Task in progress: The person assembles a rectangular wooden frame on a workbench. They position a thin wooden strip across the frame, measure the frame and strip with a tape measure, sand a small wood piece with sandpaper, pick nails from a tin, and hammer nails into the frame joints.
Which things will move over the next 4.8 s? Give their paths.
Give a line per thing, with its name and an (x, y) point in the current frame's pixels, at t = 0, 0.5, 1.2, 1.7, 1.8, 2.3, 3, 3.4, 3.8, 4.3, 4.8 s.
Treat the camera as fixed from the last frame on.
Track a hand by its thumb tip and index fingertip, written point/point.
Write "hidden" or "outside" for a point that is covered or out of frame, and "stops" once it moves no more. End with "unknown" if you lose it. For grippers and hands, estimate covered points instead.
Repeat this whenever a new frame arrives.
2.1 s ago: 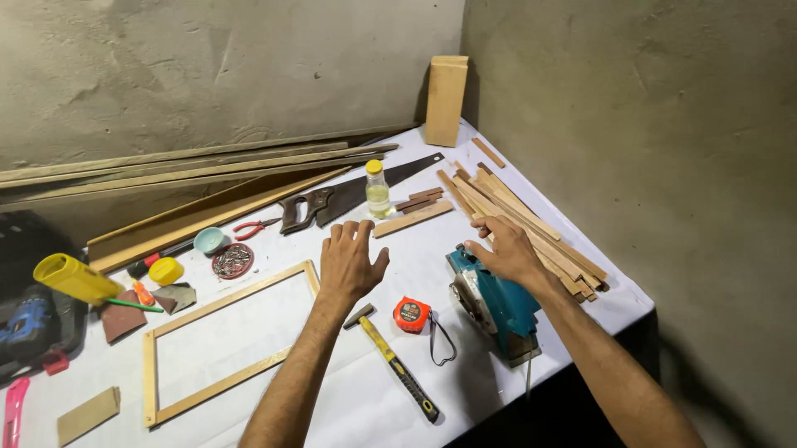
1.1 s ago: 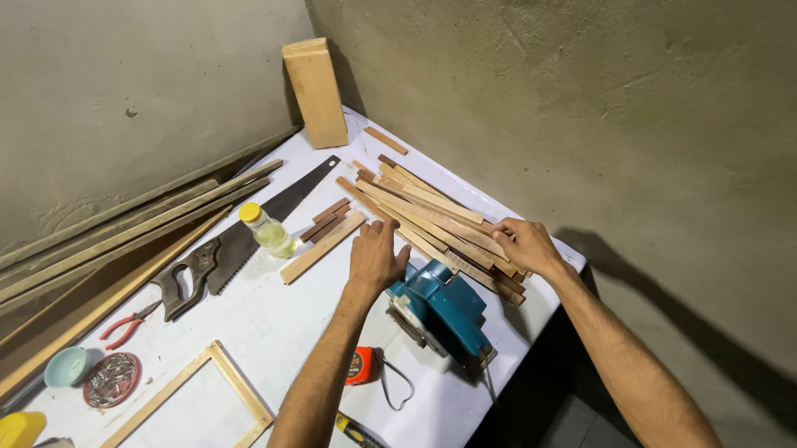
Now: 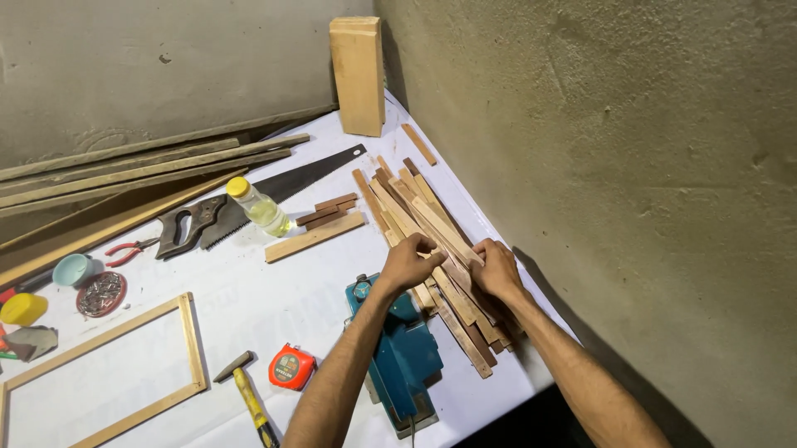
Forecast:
short thin wooden strip: (447, 231) (430, 227) (341, 264) (259, 260) (241, 260) (150, 276) (121, 371) (98, 390) (32, 409) outside (52, 443)
left hand: (445, 256)/(430, 247) (424, 229)/(422, 227) (318, 249)/(310, 248) (219, 249)/(240, 240) (200, 251)/(221, 241) (113, 273)/(128, 252) (79, 379)/(79, 351) (67, 402)/(58, 377) outside/(4, 395) outside/(0, 429) outside/(56, 431)
right hand: (469, 261)/(475, 255) (470, 249)/(467, 244) (395, 286)/(384, 290) (302, 288)/(298, 290) (280, 279)/(276, 285) (174, 301)/(180, 313) (147, 396)/(163, 396) (102, 402)/(106, 416) (41, 417)/(42, 429) outside outside

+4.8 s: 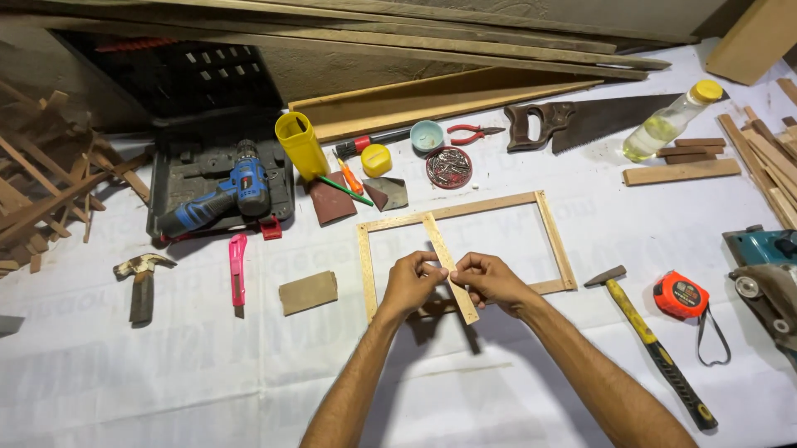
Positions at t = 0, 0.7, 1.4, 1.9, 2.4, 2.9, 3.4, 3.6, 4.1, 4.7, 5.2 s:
short thin wooden strip: (450, 268) (471, 290) (455, 285) (424, 277) (426, 276) (429, 277) (427, 278) (425, 279) (423, 277) (408, 280) (408, 280)
left hand: (445, 272)/(439, 259) (448, 305)/(441, 286) (398, 280)/(389, 264) (379, 262)/(367, 256) (379, 252)/(371, 251) (377, 253)/(373, 250) (384, 257)/(371, 249) (386, 258)/(375, 250) (385, 257)/(373, 251) (394, 255)/(381, 251) (594, 291)/(587, 273)
right hand: (454, 274)/(459, 278) (480, 299)/(476, 298) (463, 291)/(458, 290) (428, 282)/(430, 282) (429, 277)/(438, 281) (433, 276)/(440, 278) (429, 277)/(436, 279) (427, 280)/(434, 281) (427, 278)/(432, 275) (437, 276)/(440, 272) (611, 320)/(617, 303)

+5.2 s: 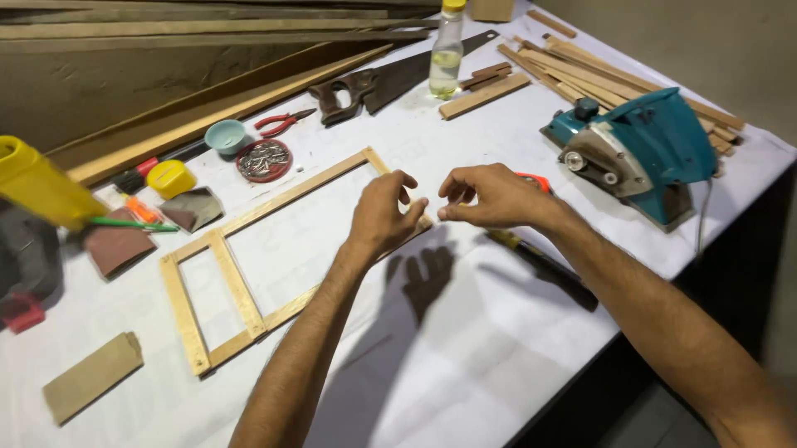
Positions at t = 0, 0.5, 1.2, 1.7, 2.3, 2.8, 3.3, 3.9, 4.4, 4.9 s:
orange tape measure: (534, 184) (510, 195) (402, 221) (292, 220) (256, 226) (256, 224) (248, 225) (261, 222) stops
left hand: (423, 200)/(409, 187) (486, 204)/(485, 171) (394, 219)/(379, 208) (204, 275)/(199, 272) (176, 275)/(157, 270) (179, 268)/(174, 260) (181, 269)/(164, 269) (233, 267)/(217, 281) (232, 268)/(219, 288) (234, 269)/(221, 290)
right hand: (443, 215)/(445, 200) (503, 218)/(507, 166) (394, 243)/(377, 198) (270, 249)/(270, 228) (231, 229)/(243, 227) (227, 225)/(241, 226) stops

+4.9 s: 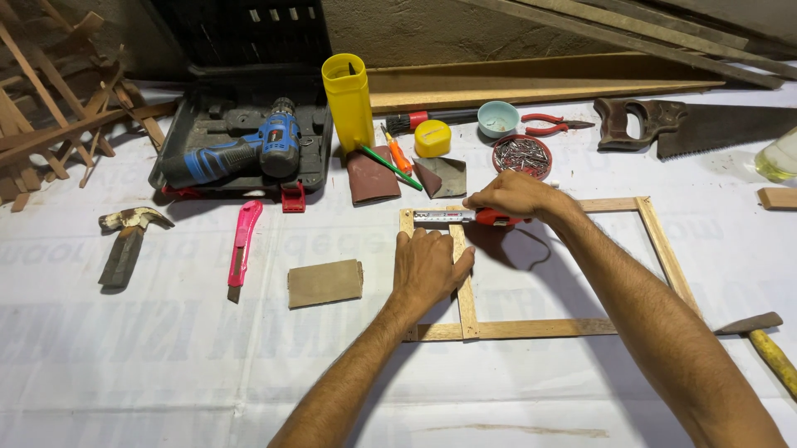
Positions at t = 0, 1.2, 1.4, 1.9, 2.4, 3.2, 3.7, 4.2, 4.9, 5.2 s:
orange tape measure: (496, 217) (550, 282) (531, 318) (518, 331) (515, 327) stops
left hand: (471, 253)/(445, 264) (425, 258)/(419, 260) (417, 313)/(413, 305) (414, 327)/(411, 324) (421, 327)/(410, 318) (456, 293)/(474, 287) (451, 291)/(474, 288) (453, 293)/(473, 289) (456, 293)/(476, 286) (445, 287)/(480, 272)
right hand: (471, 203)/(478, 210) (522, 261)/(520, 272) (500, 303)/(505, 309) (482, 314)/(491, 319) (482, 310)/(493, 315) (484, 307)/(499, 319) stops

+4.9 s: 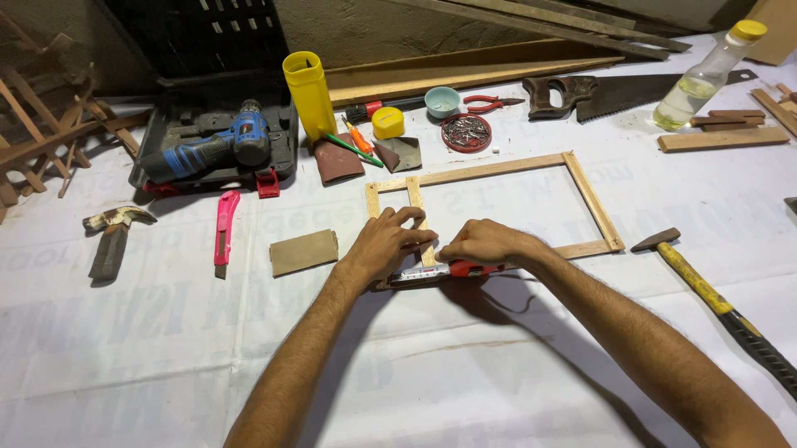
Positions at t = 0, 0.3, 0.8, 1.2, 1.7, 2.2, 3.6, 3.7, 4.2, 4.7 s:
orange tape measure: (471, 268) (469, 267) (483, 260) (536, 259) (714, 303) (733, 346) (764, 309) stops
left hand: (418, 248)/(434, 240) (408, 243)/(435, 225) (416, 252)/(402, 256) (540, 254)/(535, 250) (722, 288)/(719, 272) (734, 316)/(732, 291) (448, 143)/(443, 137) (444, 137)/(442, 128) (444, 127)/(437, 128) (447, 133)/(432, 129)
right hand: (441, 257)/(464, 270) (442, 257)/(459, 269) (467, 250)/(457, 253) (531, 275)/(535, 243) (706, 334)/(781, 264) (736, 340)/(794, 293) (490, 153)/(491, 144) (487, 140)/(488, 134) (477, 124)/(478, 120) (480, 125)/(481, 121)

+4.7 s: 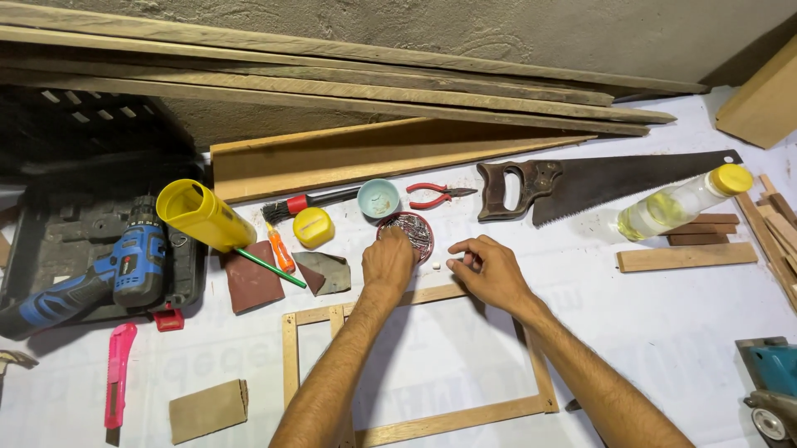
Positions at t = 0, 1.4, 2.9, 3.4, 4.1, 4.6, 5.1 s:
hammer with yellow and black handle: (574, 404) (574, 404) outside outside (417, 414) (428, 368) (429, 375)
small metal nail: hidden hidden hidden outside (293, 403) (305, 331) (330, 320)
left hand: (414, 250)/(396, 244) (491, 414)/(487, 394) outside/(489, 447) outside (294, 408)/(301, 392) (315, 322)/(315, 312) (335, 319)/(334, 313)
right hand: (450, 265)/(453, 253) (559, 446)/(551, 423) outside outside (334, 444)/(340, 433) (353, 394)/(384, 350) (350, 397)/(388, 358)

